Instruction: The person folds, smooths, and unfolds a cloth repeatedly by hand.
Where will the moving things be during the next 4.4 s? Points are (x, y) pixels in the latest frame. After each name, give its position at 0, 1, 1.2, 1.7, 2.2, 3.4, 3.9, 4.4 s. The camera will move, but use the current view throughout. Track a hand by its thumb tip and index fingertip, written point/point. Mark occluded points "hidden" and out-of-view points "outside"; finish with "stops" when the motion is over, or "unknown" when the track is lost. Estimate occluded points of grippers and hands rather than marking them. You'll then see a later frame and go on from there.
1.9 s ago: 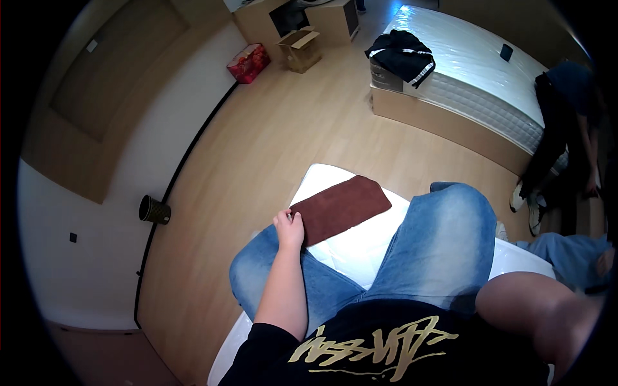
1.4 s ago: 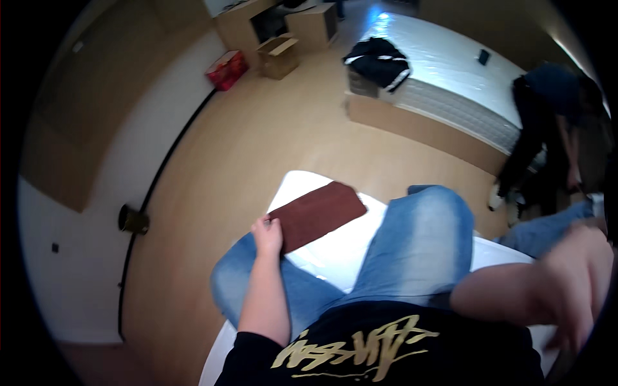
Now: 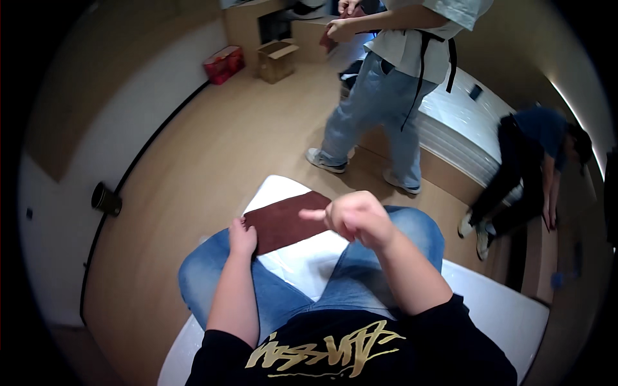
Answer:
brown cloth: (288, 222) (293, 218) (294, 217) (301, 215) (312, 212) (314, 214) stops
left hand: (250, 226)/(243, 219) (258, 229)/(242, 214) (260, 226)/(257, 216) (273, 223)/(269, 212) (300, 246)/(312, 230) (295, 253)/(305, 240) (298, 253)/(309, 231) (297, 255)/(302, 230)
right hand: (341, 212)/(352, 233) (323, 225)/(324, 226) (322, 229)/(323, 230) (290, 256)/(290, 239) (320, 229)/(310, 208) (314, 242)/(315, 237) (310, 237)/(315, 231) (310, 236)/(310, 231)

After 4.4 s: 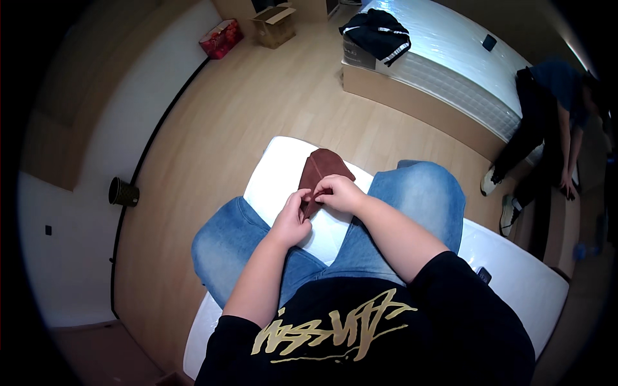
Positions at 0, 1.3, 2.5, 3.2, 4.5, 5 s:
brown cloth: (323, 173) (304, 171) (310, 196) (310, 184) (299, 221) (269, 152)
left hand: (306, 221)/(310, 195) (274, 173)/(271, 169) (304, 224)/(307, 222) (295, 196)/(287, 184) (273, 210)/(273, 206) (213, 183)/(203, 180)
right hand: (318, 200)/(318, 194) (321, 147)/(323, 143) (344, 217)/(349, 213) (331, 181)/(333, 166) (327, 222)/(325, 214) (348, 143)/(350, 138)

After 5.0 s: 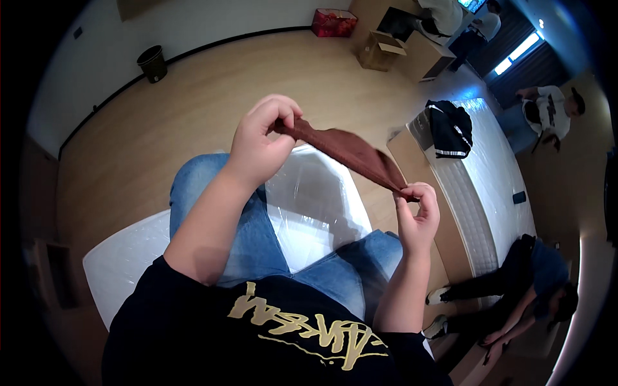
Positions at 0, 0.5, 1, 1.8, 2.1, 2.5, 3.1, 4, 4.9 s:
brown cloth: (350, 153) (319, 191) (325, 190) (320, 200) (319, 202) (322, 200) (322, 197) (322, 197) (334, 213)
left hand: (283, 132)/(285, 123) (270, 199)/(278, 190) (266, 180)/(270, 177) (287, 154)/(288, 153) (290, 156)/(287, 154) (321, 207)/(331, 186) (306, 193)/(311, 170) (322, 222)/(320, 227) (310, 205)/(311, 197)
right hand: (398, 196)/(404, 194) (350, 234)/(351, 233) (365, 226)/(367, 226) (364, 198)/(367, 204) (362, 199)/(368, 204) (320, 208)/(333, 190) (330, 208)/(347, 191) (341, 177)/(341, 177) (359, 204)/(367, 202)

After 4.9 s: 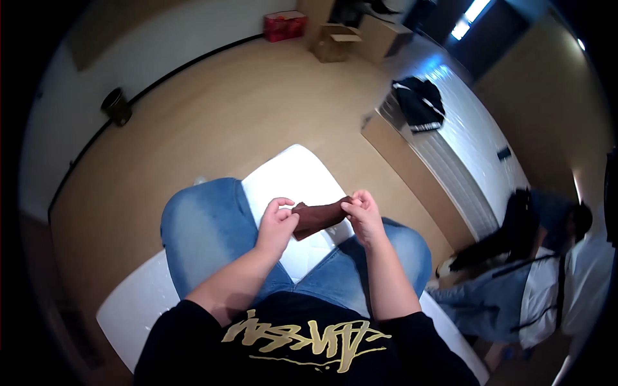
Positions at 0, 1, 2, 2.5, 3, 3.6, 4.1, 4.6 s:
brown cloth: (319, 217) (305, 209) (310, 216) (309, 217) (309, 215) (305, 205) stops
left hand: (294, 216)/(293, 208) (284, 231)/(279, 228) (294, 197)/(293, 189) (290, 192)/(288, 187) (290, 194)/(290, 186) (306, 221)/(303, 194) (284, 214)/(281, 189) (291, 230)/(293, 224)
right hand: (342, 203)/(349, 198) (321, 230)/(322, 230) (322, 210)/(329, 191) (327, 205)/(329, 205) (330, 201)/(336, 199) (307, 214)/(319, 192) (322, 218)/(331, 200) (326, 240)/(326, 229)

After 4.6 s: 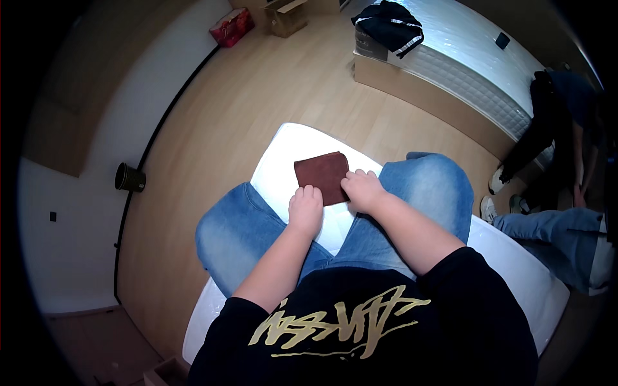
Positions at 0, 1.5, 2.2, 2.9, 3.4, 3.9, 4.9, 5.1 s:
brown cloth: (323, 178) (320, 177) (321, 175) (321, 176) (322, 178) (313, 168) (323, 190) (325, 182)
left hand: (316, 205)/(316, 198) (300, 170)/(296, 173) (327, 192)/(318, 168) (320, 196)/(299, 167) (298, 179)/(294, 175) (295, 190)/(295, 191) (301, 178)/(299, 178) (317, 192)/(317, 188)
right hand: (354, 201)/(349, 190) (336, 166)/(342, 166) (326, 190)/(324, 163) (328, 186)/(331, 157) (340, 168)/(340, 163) (342, 182)/(341, 179) (337, 160)/(338, 158) (347, 155)/(348, 152)

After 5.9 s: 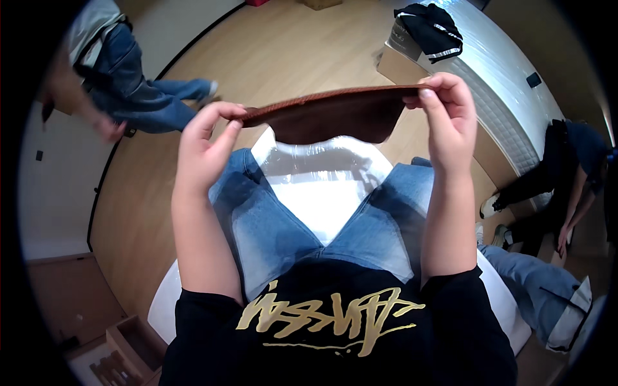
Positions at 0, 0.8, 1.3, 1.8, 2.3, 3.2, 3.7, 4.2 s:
brown cloth: (333, 115) (309, 129) (314, 160) (317, 161) (314, 158) stops
left hand: (239, 126)/(240, 118) (223, 118)/(233, 103) (252, 183)/(255, 184) (258, 139)/(259, 140) (264, 139)/(261, 140) (313, 170)/(309, 144) (280, 160)/(261, 137) (272, 163)/(261, 142)
right hand: (421, 91)/(423, 82) (404, 113)/(404, 109) (391, 190)/(392, 187) (372, 136)/(374, 137) (362, 130)/(368, 132) (324, 159)/(327, 135) (335, 156)/(342, 134) (335, 156)/(342, 133)

